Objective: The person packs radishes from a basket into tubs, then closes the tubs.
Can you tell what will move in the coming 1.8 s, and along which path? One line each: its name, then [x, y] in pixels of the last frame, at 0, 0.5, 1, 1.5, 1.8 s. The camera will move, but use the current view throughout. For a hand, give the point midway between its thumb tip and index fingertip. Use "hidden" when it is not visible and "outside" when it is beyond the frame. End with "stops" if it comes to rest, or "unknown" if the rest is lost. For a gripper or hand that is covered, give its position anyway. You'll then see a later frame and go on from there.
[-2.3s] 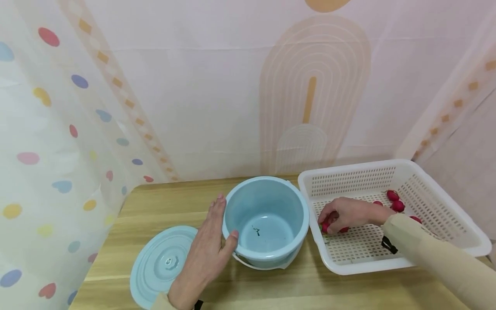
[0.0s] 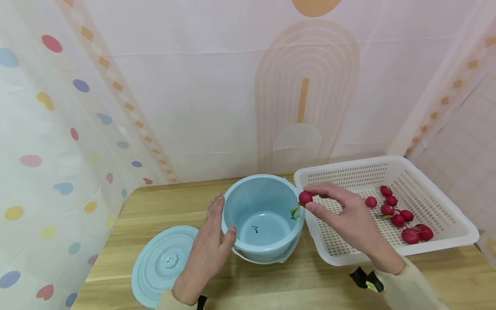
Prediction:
red radish with green stem: [305, 198] [282, 213] [279, 235] [253, 244] [253, 244]
right hand: [294, 198] [270, 213] [267, 218] [296, 213] [319, 205]

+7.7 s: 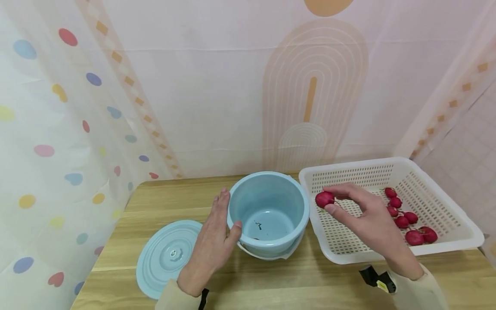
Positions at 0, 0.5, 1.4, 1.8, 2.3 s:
round red radish: [324, 199] [295, 210] [284, 229] [267, 239] [267, 239]
right hand: [312, 199] [284, 211] [274, 212] [289, 222] [310, 228]

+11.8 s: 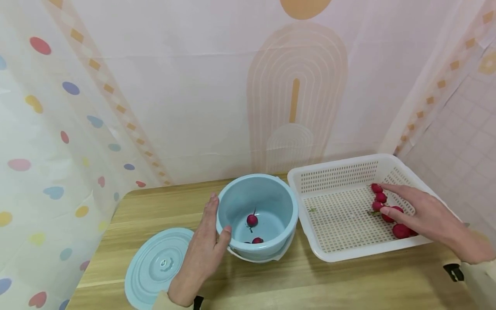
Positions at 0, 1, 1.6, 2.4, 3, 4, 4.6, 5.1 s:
red radish with thin root: [377, 206] [377, 206] [377, 206] [377, 206] [379, 212] [383, 199] [381, 197] [362, 193]
red radish with short stem: [387, 217] [387, 217] [381, 221] [369, 230] stops
right hand: [368, 197] [368, 199] [367, 207] [365, 207] [362, 215] [371, 199] [369, 195] [351, 194]

